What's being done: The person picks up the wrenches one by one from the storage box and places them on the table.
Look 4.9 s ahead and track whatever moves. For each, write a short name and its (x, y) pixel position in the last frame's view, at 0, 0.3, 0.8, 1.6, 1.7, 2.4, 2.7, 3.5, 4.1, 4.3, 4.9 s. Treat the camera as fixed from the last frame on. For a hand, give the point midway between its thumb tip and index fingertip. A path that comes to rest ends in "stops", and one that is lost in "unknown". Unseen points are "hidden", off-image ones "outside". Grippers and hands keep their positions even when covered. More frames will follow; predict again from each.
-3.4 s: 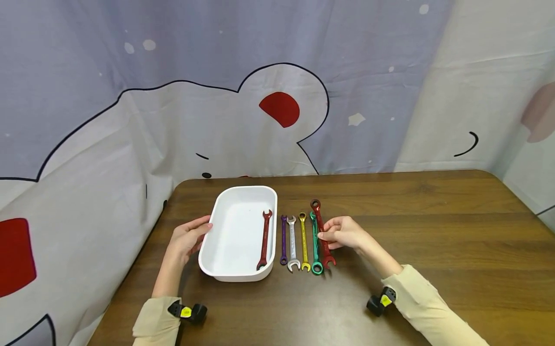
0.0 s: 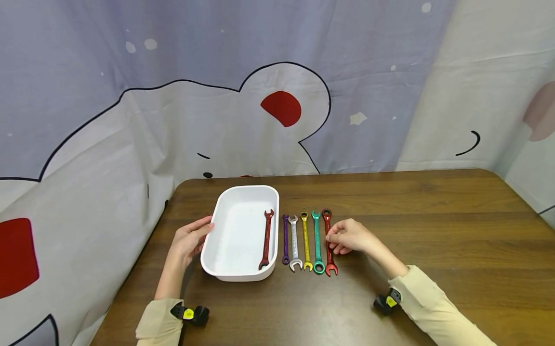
right hand: (323, 238) (320, 238) (313, 237) (299, 235) (297, 234) (280, 234) (272, 234) (262, 230) (255, 227) (254, 226) (251, 229)

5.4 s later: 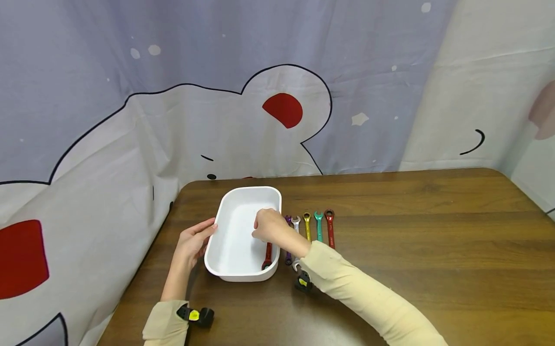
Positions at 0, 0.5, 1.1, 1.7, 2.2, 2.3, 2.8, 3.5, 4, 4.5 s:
large dark red combination wrench: (270, 245) (270, 245) (269, 246) (265, 243) (261, 242) (261, 242) (261, 242) (258, 243) (255, 243) (252, 245)

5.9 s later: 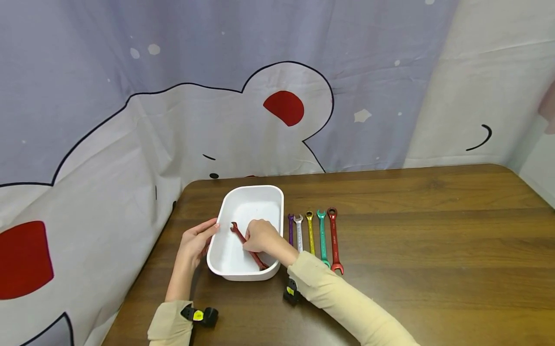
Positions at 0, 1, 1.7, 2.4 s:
large dark red combination wrench: (249, 246) (245, 236) (243, 231) hidden
right hand: (247, 245) (239, 232) (237, 226) unknown

